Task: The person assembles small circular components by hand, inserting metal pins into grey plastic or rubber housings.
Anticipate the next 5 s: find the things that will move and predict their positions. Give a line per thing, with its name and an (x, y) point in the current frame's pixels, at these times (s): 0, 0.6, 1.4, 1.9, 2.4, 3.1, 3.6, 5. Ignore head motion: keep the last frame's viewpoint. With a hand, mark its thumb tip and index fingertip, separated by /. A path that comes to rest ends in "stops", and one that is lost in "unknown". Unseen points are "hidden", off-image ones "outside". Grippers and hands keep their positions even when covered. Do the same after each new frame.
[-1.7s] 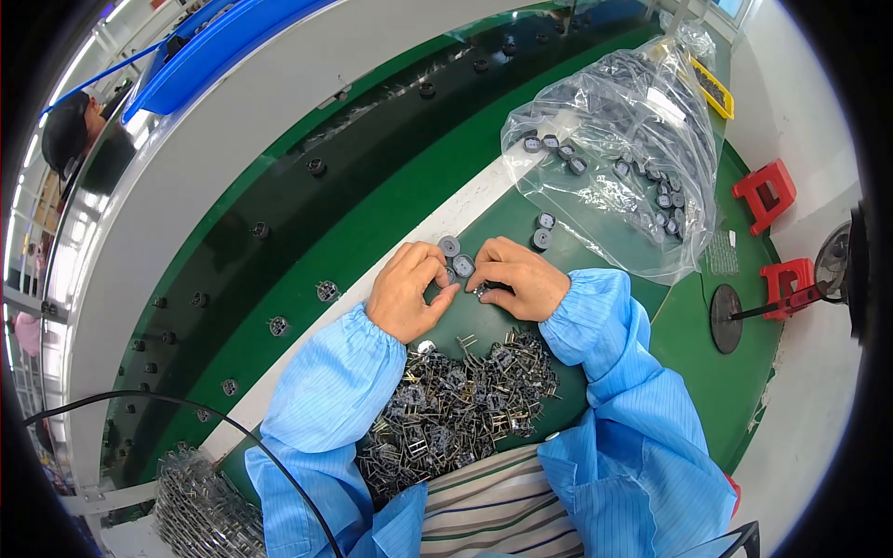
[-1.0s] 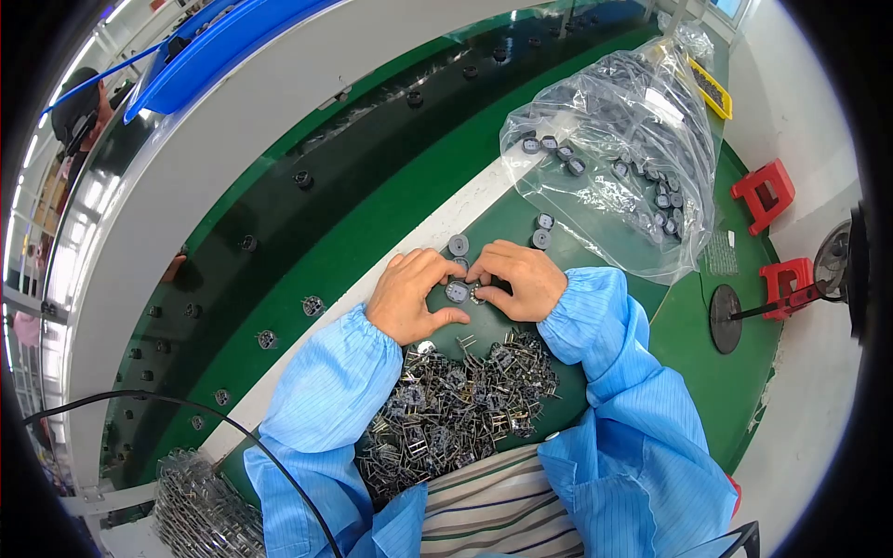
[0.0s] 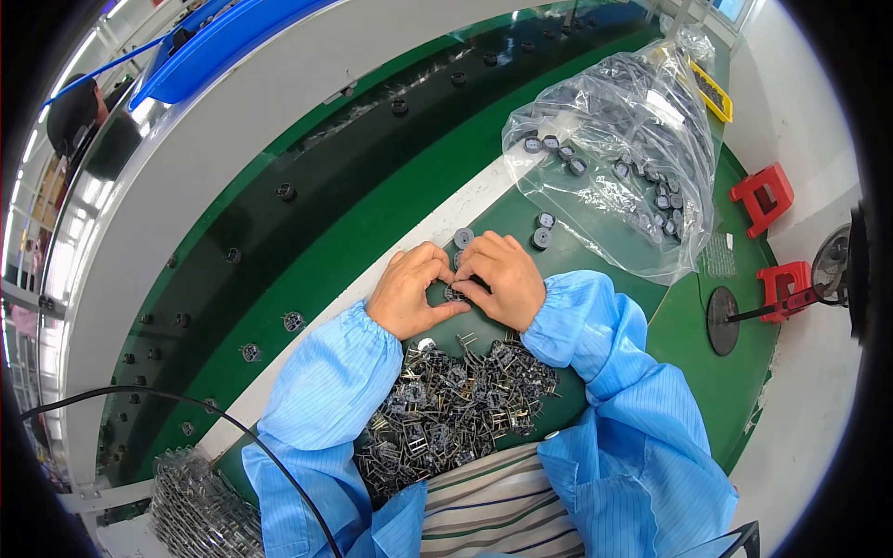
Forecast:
grey round housing: (453, 293) (453, 293) (372, 234) (285, 318) stops
grey round housing: (459, 259) (459, 259) (459, 259) (461, 277) (462, 284) (463, 284) (436, 249) (313, 282)
grey round housing: (463, 239) (463, 239) (463, 239) (442, 277) (444, 286) (427, 292) (417, 296) (441, 271)
metal pin insert: (455, 293) (453, 293) (372, 232) (285, 318) stops
metal pin insert: hidden (466, 341) (470, 327) (481, 310) (469, 284) (463, 284) (436, 248) (313, 282)
left hand: (460, 312)/(449, 284) (462, 313)/(450, 284) (387, 237)/(374, 211) (451, 294)/(450, 264) (466, 302)/(458, 274) (465, 302)/(457, 277) (436, 264)/(427, 243) (448, 277)/(448, 252)
right hand: (461, 287)/(466, 279) (461, 285)/(469, 279) (469, 323)/(467, 317) (482, 319)/(472, 312) (471, 277)/(473, 271) (470, 279)/(473, 274) (499, 317)/(485, 287) (494, 250)/(486, 240)

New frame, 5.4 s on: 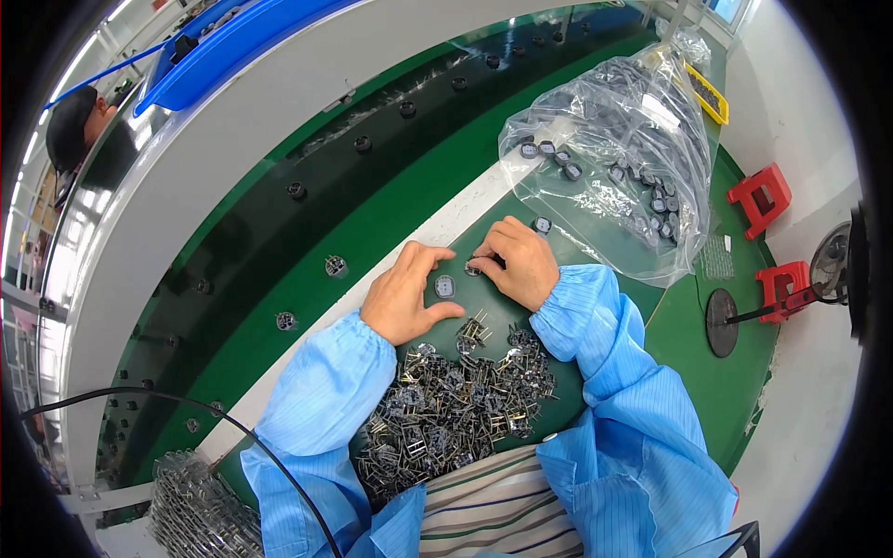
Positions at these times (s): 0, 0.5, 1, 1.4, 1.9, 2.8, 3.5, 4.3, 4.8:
grey round housing: (444, 286) (449, 287) (448, 288) (448, 287) (419, 254) (267, 331) stops
grey round housing: (537, 243) (537, 243) (537, 243) (537, 243) (504, 252) (435, 271) (446, 284) (446, 277) (454, 289)
grey round housing: (541, 225) (541, 225) (541, 225) (541, 225) hidden hidden (430, 290) (427, 281) (437, 292)
metal pin insert: (473, 268) (448, 288) (445, 288) (446, 287) (417, 252) (267, 331) stops
metal pin insert: hidden hidden hidden hidden hidden hidden (473, 335) (472, 277) (457, 290)
left hand: (453, 296)/(444, 265) (461, 306)/(443, 280) (460, 303)/(443, 281) (461, 304)/(445, 281) (432, 268)/(415, 249) (440, 286)/(435, 262) (451, 298)/(451, 273) (456, 296)/(444, 269) (464, 307)/(451, 280)
right hand: (477, 265)/(483, 256) (457, 280)/(467, 275) (458, 280)/(467, 275) (459, 281)/(469, 276) (502, 254)/(517, 240) (460, 286)/(459, 273) (481, 336)/(468, 327) (480, 268)/(481, 256) (463, 284)/(469, 274)

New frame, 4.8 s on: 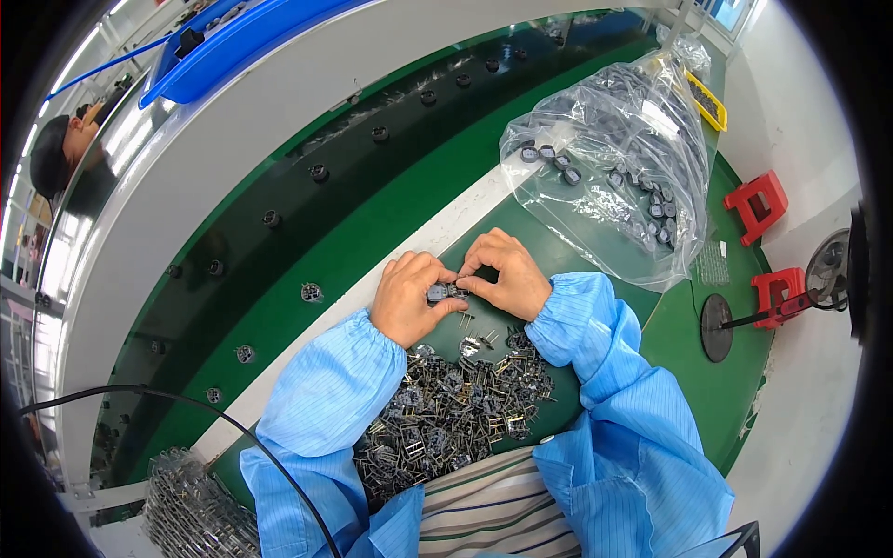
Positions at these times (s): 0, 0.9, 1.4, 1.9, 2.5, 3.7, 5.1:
grey round housing: (455, 290) (361, 236) (280, 294) stops
grey round housing: (437, 293) (415, 298) (433, 290) (449, 283) (450, 286) (446, 283) (368, 248)
metal pin insert: (459, 292) (361, 235) (280, 294) stops
metal pin insert: (466, 319) (463, 306) (481, 277) (478, 271) (450, 286) (446, 283) (368, 248)
left hand: (463, 309)/(450, 282) (372, 246)/(359, 231) (441, 306)/(440, 281) (455, 300)/(441, 276) (457, 299)/(443, 278) (450, 298)/(437, 279) (378, 255)/(363, 227)
right hand: (463, 286)/(469, 276) (463, 300)/(479, 295) (477, 286)/(475, 277) (478, 261)/(482, 257) (458, 277)/(459, 272) (457, 272)/(456, 259) (593, 126)/(614, 112)

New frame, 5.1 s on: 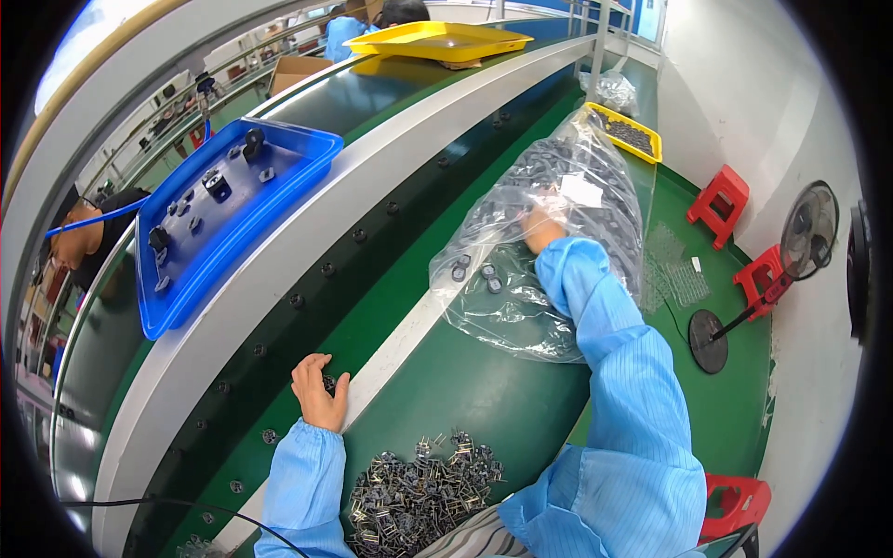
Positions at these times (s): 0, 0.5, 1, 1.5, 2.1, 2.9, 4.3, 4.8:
grey round housing: (329, 382) (313, 395) (295, 409) (277, 423) stops
metal pin insert: (329, 382) (313, 395) (295, 409) (277, 423) stops
left hand: (345, 379)/(328, 359) (347, 385)/(332, 363) (345, 385)/(329, 364) (352, 374)/(340, 357) (351, 373)/(340, 359) (370, 388)/(358, 369) (395, 403)/(392, 364) (413, 425)/(410, 407)
right hand: (522, 214)/(540, 192) (536, 179)/(544, 162) (521, 192)/(519, 185) (499, 216)/(500, 209) (474, 286)/(468, 276) (492, 300)/(487, 273) (474, 372)/(461, 359) (451, 442)/(447, 436)

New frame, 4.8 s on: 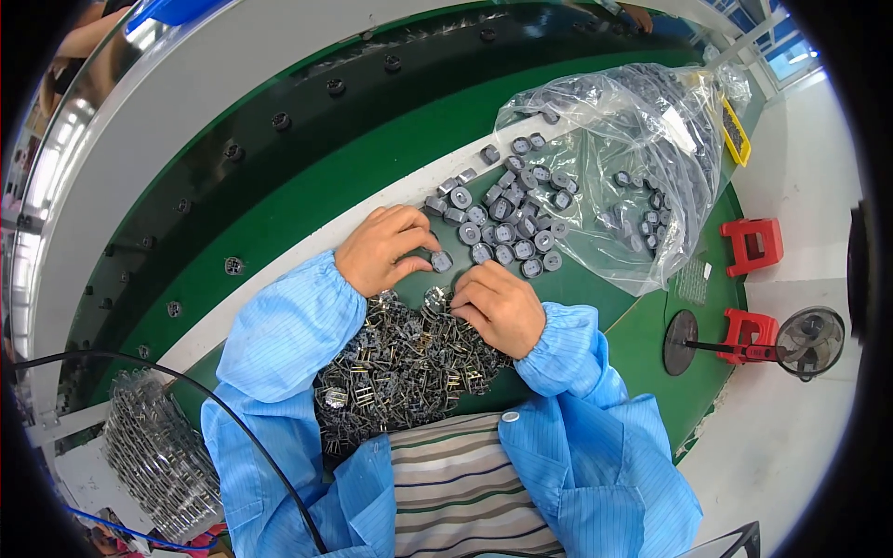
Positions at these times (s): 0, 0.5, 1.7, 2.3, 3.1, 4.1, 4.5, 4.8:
grey round housing: (441, 261) (426, 262) (408, 256) (400, 258) hidden (238, 224) stops
grey round housing: (426, 245) (413, 258) (416, 256) (402, 257) (382, 257) (415, 250) stops
metal pin insert: hidden (424, 250) (347, 257) (351, 258) hidden (238, 223) stops
metal pin insert: hidden hidden hidden hidden (421, 234) (409, 251) (383, 254) (382, 255)
left hand: (425, 273)/(434, 251) (423, 283)/(428, 250) (435, 279)/(431, 247) (435, 277)/(431, 251) (366, 208)/(351, 172) (427, 267)/(411, 238) stops
right hand: (463, 310)/(463, 301) (489, 260)/(494, 252) (446, 254)/(448, 244) (444, 252)/(446, 246) (465, 242)/(472, 238) (453, 246)/(449, 237) (430, 247)/(428, 238) (431, 245)/(429, 236)

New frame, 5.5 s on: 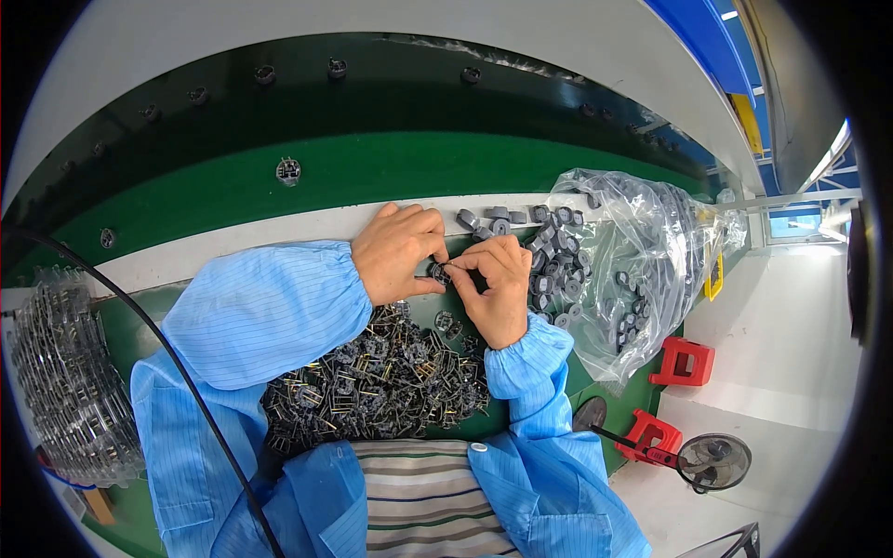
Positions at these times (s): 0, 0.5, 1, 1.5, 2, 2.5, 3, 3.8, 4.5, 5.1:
grey round housing: (440, 271) (441, 287) (441, 286) (442, 272) (402, 227) (357, 176) stops
grey round housing: hidden hidden hidden hidden (467, 265) (450, 242) (450, 253) (446, 278) stops
grey round housing: hidden hidden hidden hidden (445, 253) (430, 256) (429, 254) (426, 271) stops
metal pin insert: (440, 271) (440, 287) (441, 285) (446, 273) (402, 224) (357, 175) stops
metal pin insert: hidden hidden hidden (445, 322) (445, 322) (441, 323) (477, 283) (464, 270) (472, 276) (450, 281)
left hand: (433, 291)/(436, 261) (436, 308)/(442, 279) (435, 309)/(440, 280) (436, 293)/(441, 265) (419, 219)/(435, 182) (429, 281)/(437, 246) (441, 288)/(453, 250) (438, 299)/(447, 267) stops
right hand: (452, 271)/(459, 265) (456, 285)/(462, 280) (454, 286)/(460, 282) (477, 263)/(487, 255) (483, 260)/(486, 251) (456, 325)/(452, 317) (492, 287)/(497, 284) (473, 280)/(475, 270) (486, 269)/(491, 267) (459, 281)/(466, 274)

